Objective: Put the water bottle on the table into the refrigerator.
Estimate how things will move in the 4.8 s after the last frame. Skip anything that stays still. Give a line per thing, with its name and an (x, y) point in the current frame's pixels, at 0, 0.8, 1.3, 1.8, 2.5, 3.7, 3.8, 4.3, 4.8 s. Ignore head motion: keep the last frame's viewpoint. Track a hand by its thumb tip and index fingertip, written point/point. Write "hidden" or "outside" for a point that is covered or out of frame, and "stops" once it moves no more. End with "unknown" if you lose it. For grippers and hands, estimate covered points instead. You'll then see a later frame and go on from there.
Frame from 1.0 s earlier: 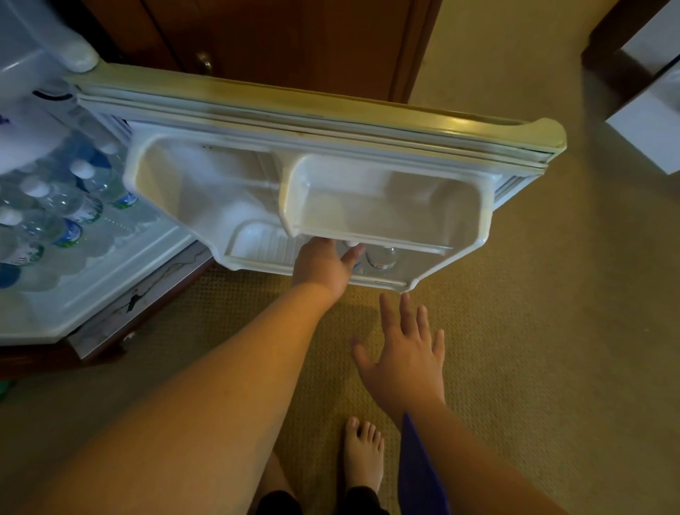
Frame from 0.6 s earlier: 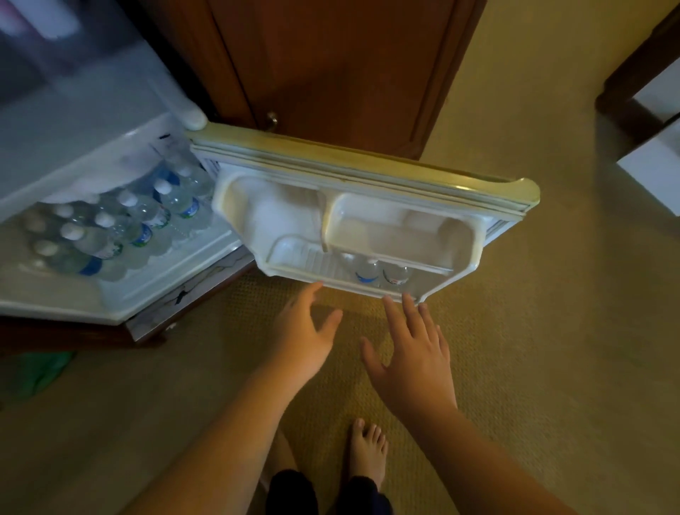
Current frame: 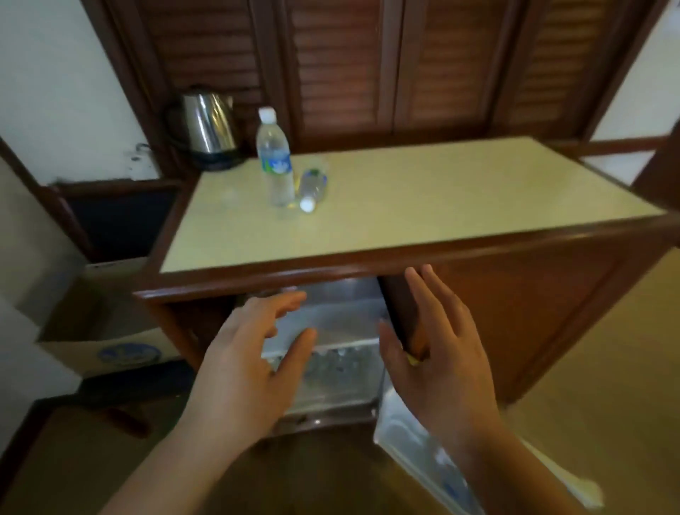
water bottle with blue-green label: (276, 161) (276, 161) (273, 160) (271, 160) (339, 415) (356, 446) (355, 449) (361, 462) (365, 450)
water bottle with blue label: (312, 186) (299, 160) (308, 165) (338, 182) (428, 452) (406, 431) (406, 432) (408, 430) (413, 430)
left hand: (313, 338)/(301, 294) (264, 97)/(256, 65) (275, 113)/(262, 111) (269, 103)/(259, 100) (339, 393)/(332, 372) (360, 449)/(358, 435) (359, 451)/(356, 437) (365, 462)/(364, 450) (368, 451)/(367, 441)
right hand: (386, 326)/(417, 270) (283, 184)/(315, 174) (317, 184)/(325, 169) (348, 150)/(352, 142) (428, 441)/(431, 422) (411, 433)/(413, 423) (412, 438)/(415, 426) (409, 424)/(415, 416) (401, 436)/(431, 434)

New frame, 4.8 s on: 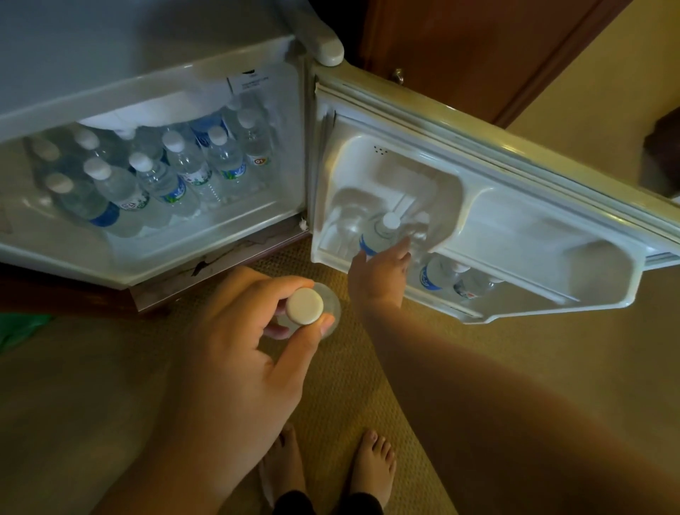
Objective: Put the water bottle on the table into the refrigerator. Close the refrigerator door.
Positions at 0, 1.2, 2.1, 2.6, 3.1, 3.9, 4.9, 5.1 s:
water bottle with blue-green label: (313, 309) (330, 297) (386, 227) (386, 237) (390, 247) (430, 249) hidden hidden
water bottle with blue label: (377, 239) (413, 247) (408, 264) (408, 264) (408, 264) (408, 264) hidden hidden
mini refrigerator door: (483, 207) (483, 207) (483, 207) (483, 207) (483, 207) (483, 207) (418, 290) (346, 306)
left hand: (326, 319)/(315, 297) (339, 306)/(331, 280) (399, 221)/(393, 205) (390, 227)/(388, 213) (392, 240)/(391, 228) (421, 285)/(408, 253) unknown
right hand: (364, 253)/(408, 236) (397, 248)/(433, 250) (403, 315)/(434, 299) (419, 336)/(445, 317) (425, 344)/(454, 318) (482, 348)/(500, 317) (507, 427)/(564, 317) outside/(445, 403)

